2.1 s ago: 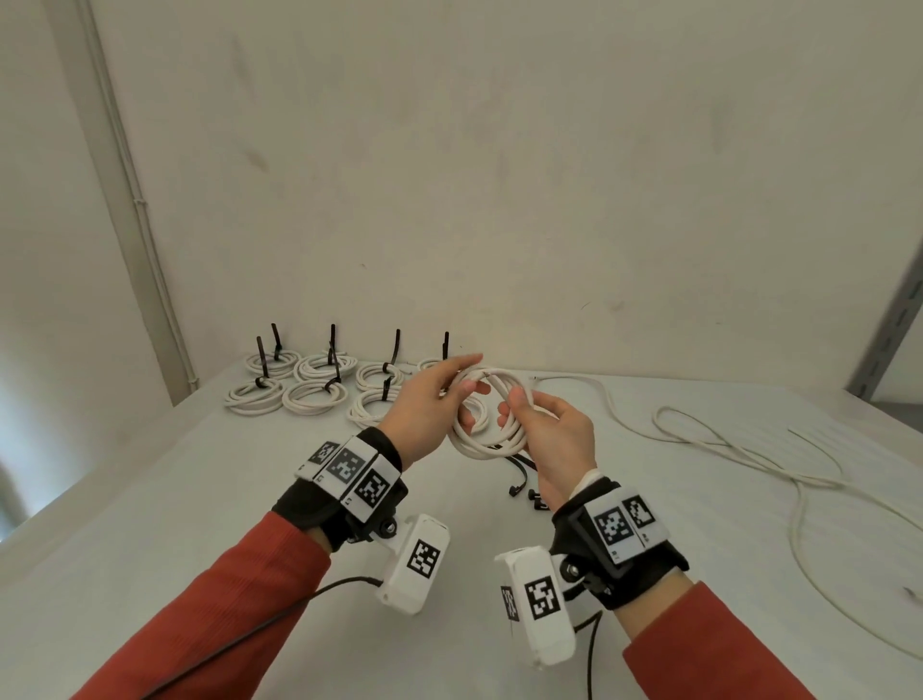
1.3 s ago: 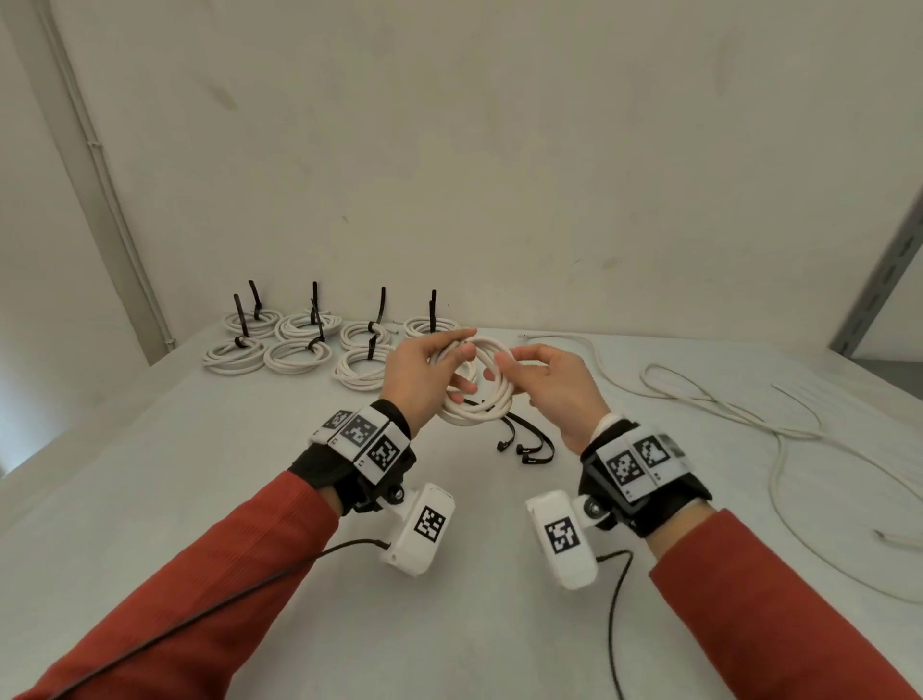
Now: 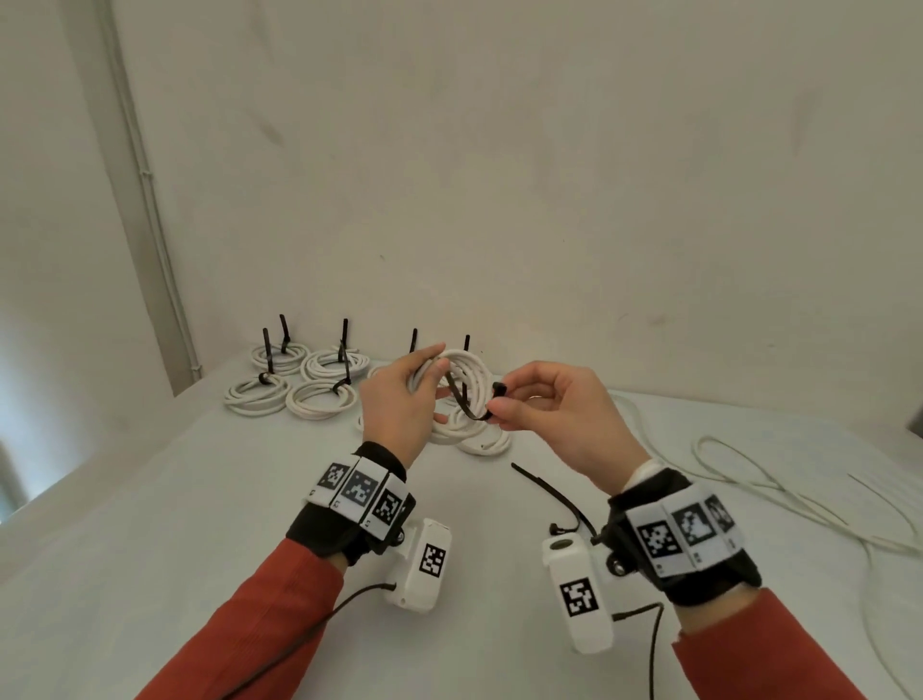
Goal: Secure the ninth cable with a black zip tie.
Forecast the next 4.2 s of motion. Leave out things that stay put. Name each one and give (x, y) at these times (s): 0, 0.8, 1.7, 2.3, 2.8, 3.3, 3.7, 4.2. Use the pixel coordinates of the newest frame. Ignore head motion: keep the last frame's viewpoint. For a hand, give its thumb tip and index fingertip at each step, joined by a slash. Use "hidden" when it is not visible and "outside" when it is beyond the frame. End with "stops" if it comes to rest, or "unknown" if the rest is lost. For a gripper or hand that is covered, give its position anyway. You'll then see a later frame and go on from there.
white cable: (456, 395) (498, 425) (499, 415) (491, 415) (492, 414) (505, 420) (513, 427) (515, 430)
black zip tie: (473, 404) (514, 383) (521, 370) (517, 378) (520, 369) (535, 348) (541, 353) (542, 357)
left hand: (443, 359)/(443, 342) (502, 384)/(504, 383) (497, 367)/(502, 363) (491, 363)/(487, 370) (493, 360)/(491, 367) (516, 374)/(499, 374) (520, 377)/(505, 378) (525, 378)/(510, 379)
right hand: (492, 404)/(498, 394) (519, 368)/(529, 362) (525, 362)/(528, 365) (527, 362)/(530, 363) (517, 366)/(517, 364) (538, 344)/(544, 349) (557, 344)/(558, 329) (550, 354)/(534, 335)

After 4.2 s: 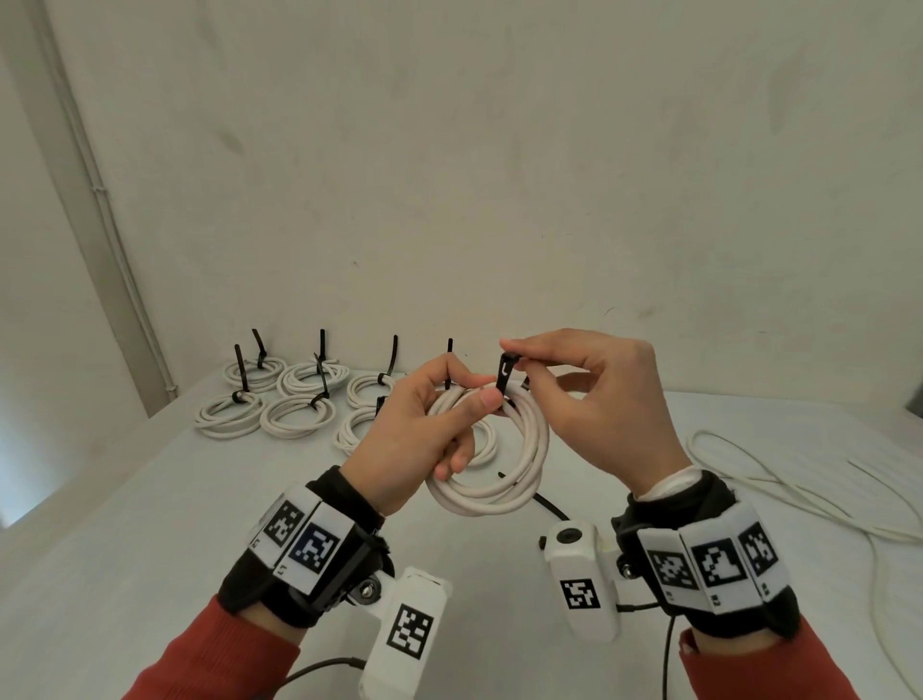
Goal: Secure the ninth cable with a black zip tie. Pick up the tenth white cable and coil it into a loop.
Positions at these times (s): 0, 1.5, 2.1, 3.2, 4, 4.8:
white cable: (489, 449) (450, 406) (446, 398) (447, 381) (449, 429) (515, 385)
black zip tie: (506, 372) (488, 371) (479, 358) (483, 367) (472, 390) (523, 366)
left hand: (496, 391)/(481, 393) (474, 387)/(454, 385) (453, 364)/(440, 367) (460, 371)/(471, 358) (455, 384)/(441, 376) (498, 396)/(492, 395)
right hand: (523, 363)/(505, 344) (504, 358)/(508, 402) (500, 388)/(470, 373) (490, 367)/(473, 382) (470, 421)/(461, 409) (539, 368)/(540, 382)

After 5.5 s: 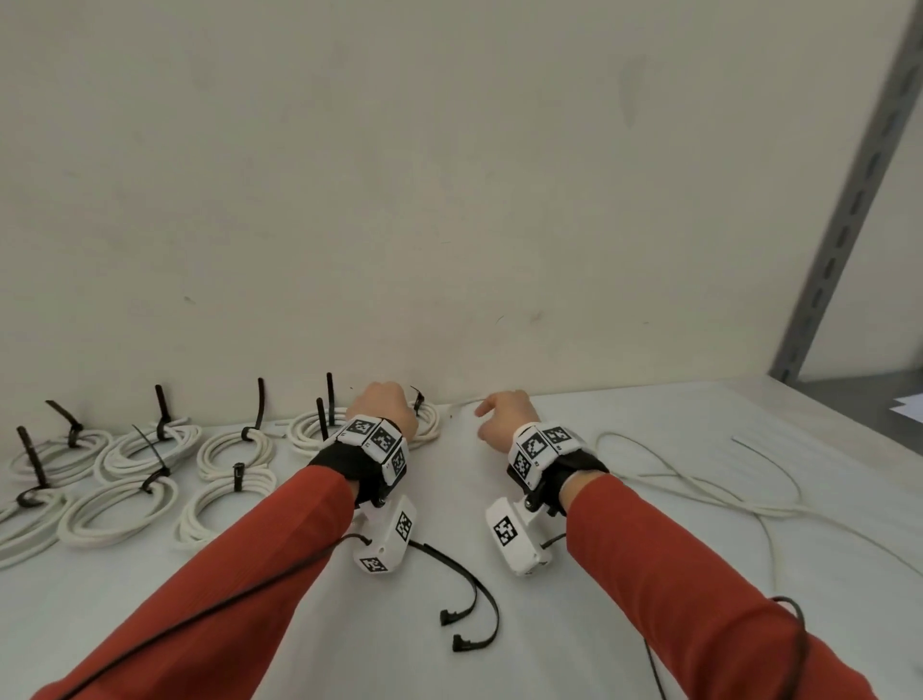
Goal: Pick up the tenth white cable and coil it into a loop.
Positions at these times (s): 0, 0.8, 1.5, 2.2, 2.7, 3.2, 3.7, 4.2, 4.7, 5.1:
white cable: (692, 492) (714, 522) (565, 172) outside (50, 530) outside outside (104, 525) hidden hidden
left hand: (409, 407)/(400, 410) (579, 382)/(587, 367) (289, 46)/(317, 59) (71, 329)/(66, 304) (157, 312)/(184, 284) outside (208, 407)/(234, 442) (108, 516)/(152, 479) outside/(92, 415) outside/(34, 244)
right hand: (489, 428)/(483, 416) (606, 366)/(603, 375) (667, 319)/(675, 362) (616, 113)/(600, 135) (165, 104)/(94, 152) (334, 191)/(372, 297) outside (277, 423)/(305, 424) (254, 378)/(316, 498) unknown

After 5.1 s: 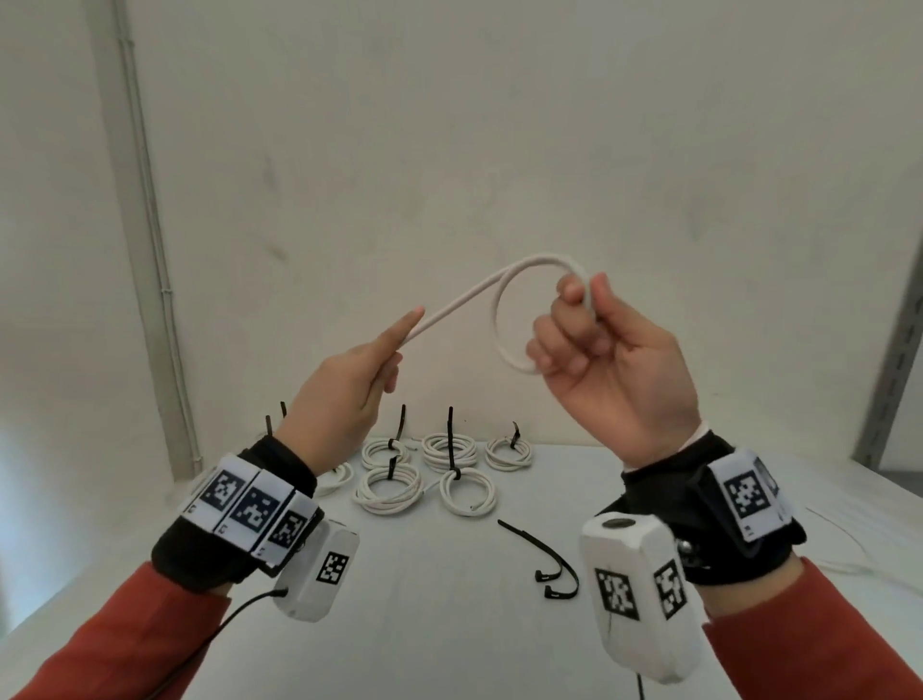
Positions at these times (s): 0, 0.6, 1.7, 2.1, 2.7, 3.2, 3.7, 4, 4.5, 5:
white cable: (483, 286) (530, 358) (478, 401) (487, 398) (572, 337) (630, 328) (530, 379) (502, 405) (491, 383) (433, 347)
left hand: (390, 359)/(420, 312) (416, 429)/(452, 411) (463, 342)/(461, 387) (490, 338)/(485, 375) (489, 400)/(490, 395) (461, 399)/(454, 407) (462, 380)/(461, 375) (463, 362)/(485, 351) (452, 342)/(485, 366) (373, 316)/(397, 340)
right hand: (591, 275)/(577, 289) (501, 335)/(499, 339) (506, 340)/(476, 392) (511, 351)/(511, 385) (617, 292)/(626, 325) (664, 281)/(655, 282) (506, 380)/(500, 413) (514, 358)/(520, 447) (535, 315)/(529, 395) (500, 401)/(494, 388)

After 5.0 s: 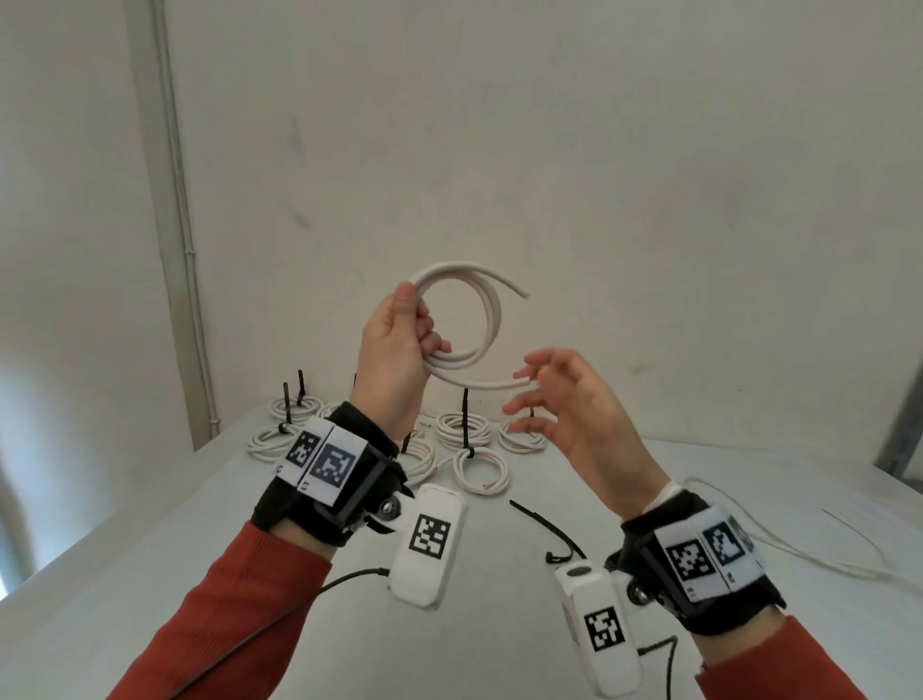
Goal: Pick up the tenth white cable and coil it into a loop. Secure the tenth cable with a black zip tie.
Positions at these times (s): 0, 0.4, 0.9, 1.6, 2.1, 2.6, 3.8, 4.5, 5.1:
white cable: (461, 320) (488, 325) (488, 364) (497, 377) (504, 418) (501, 421) (503, 488) (470, 497) (452, 463)
black zip tie: (554, 530) (554, 530) (554, 530) (554, 530) (554, 530) (554, 530) (554, 530) (550, 524) (544, 467)
left hand: (403, 285)/(426, 311) (426, 314)/(455, 336) (432, 342)/(456, 365) (441, 362)/(466, 382) (454, 377)/(478, 371) (457, 371)/(457, 378) (485, 434)/(485, 455) (454, 449)/(452, 468) (434, 419)/(433, 437)
right hand: (532, 378)/(522, 366) (538, 367)/(533, 364) (512, 375)/(499, 375) (534, 374)/(520, 386) (524, 382)/(509, 386) (516, 386)/(503, 387) (503, 450)/(499, 455) (540, 553)/(541, 550) (549, 431)/(542, 430)

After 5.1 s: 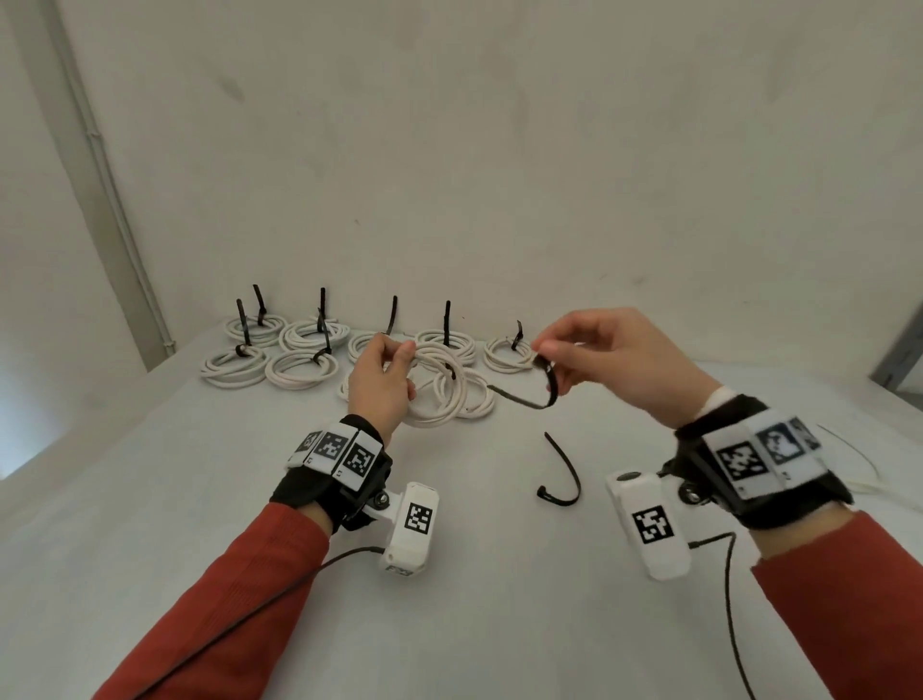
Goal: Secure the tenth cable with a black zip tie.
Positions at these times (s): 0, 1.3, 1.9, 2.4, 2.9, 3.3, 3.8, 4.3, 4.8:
white cable: (430, 387) (504, 426) (511, 429) (504, 415) (498, 408) (498, 409) (498, 413) (497, 412) (455, 356)
black zip tie: (542, 400) (511, 373) (513, 369) (513, 360) (503, 352) (503, 352) (504, 353) (506, 350) (494, 321)
left hand: (407, 338)/(406, 358) (504, 376)/(490, 390) (511, 372)/(492, 385) (499, 364)/(487, 373) (492, 354)/(473, 363) (500, 351)/(468, 364) (501, 355)/(463, 367) (499, 352)/(466, 365) (485, 338)/(455, 336)
right hand: (542, 350)/(535, 349) (515, 350)/(510, 351) (519, 333)/(504, 352) (526, 342)/(535, 330) (513, 348)/(511, 336) (513, 337)/(510, 325) (513, 338)/(504, 316) (520, 333)/(549, 303) (523, 311)/(525, 348)

